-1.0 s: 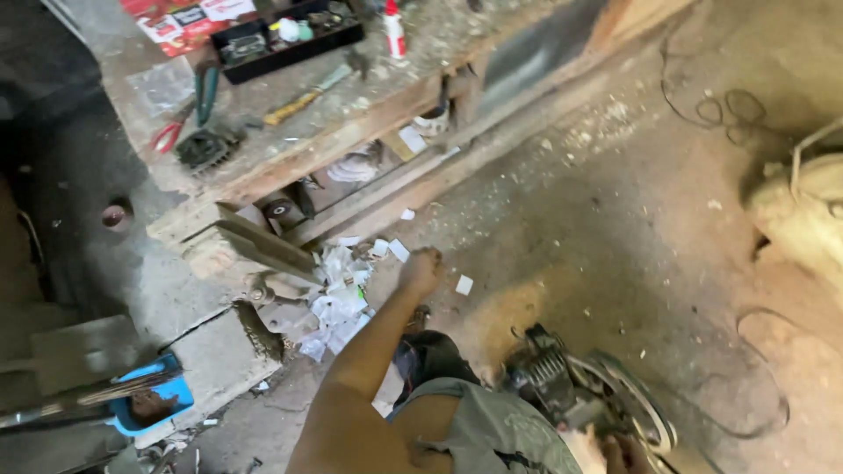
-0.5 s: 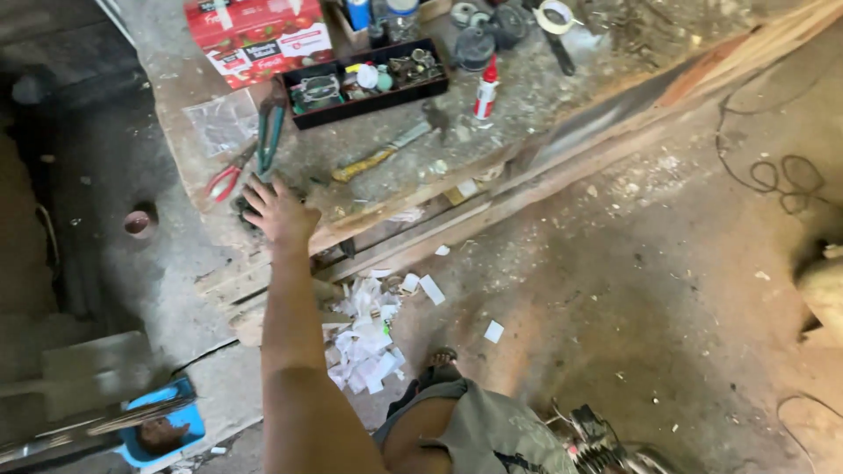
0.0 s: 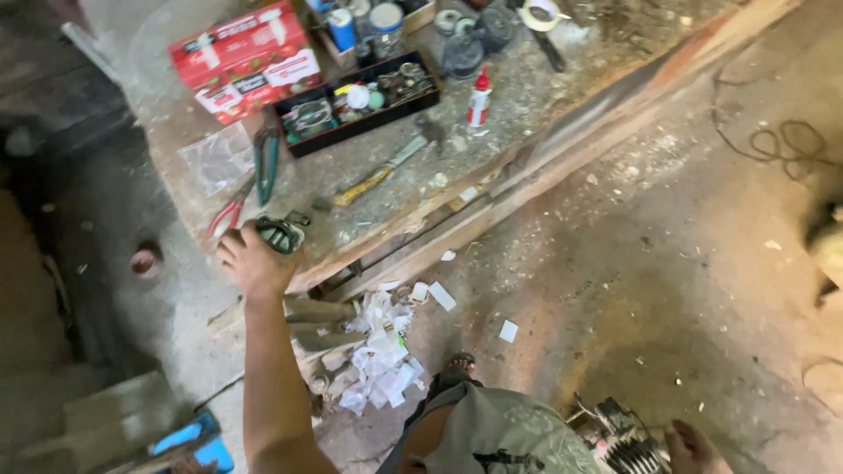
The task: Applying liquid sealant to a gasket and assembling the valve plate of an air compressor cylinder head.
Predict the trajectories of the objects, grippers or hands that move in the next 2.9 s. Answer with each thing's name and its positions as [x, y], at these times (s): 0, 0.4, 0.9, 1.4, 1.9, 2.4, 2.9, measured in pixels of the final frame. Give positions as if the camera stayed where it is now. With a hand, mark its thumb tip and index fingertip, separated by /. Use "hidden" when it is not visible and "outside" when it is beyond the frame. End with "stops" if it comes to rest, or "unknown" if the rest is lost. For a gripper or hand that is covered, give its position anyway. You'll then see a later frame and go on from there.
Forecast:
finned metal cylinder head with gasket: [277, 236] [590, 318] outside outside outside outside outside
left hand: [307, 253]/[254, 227] [576, 355]/[573, 284] outside outside outside outside outside
right hand: [664, 427]/[674, 413] [629, 417]/[630, 400] outside outside outside outside outside

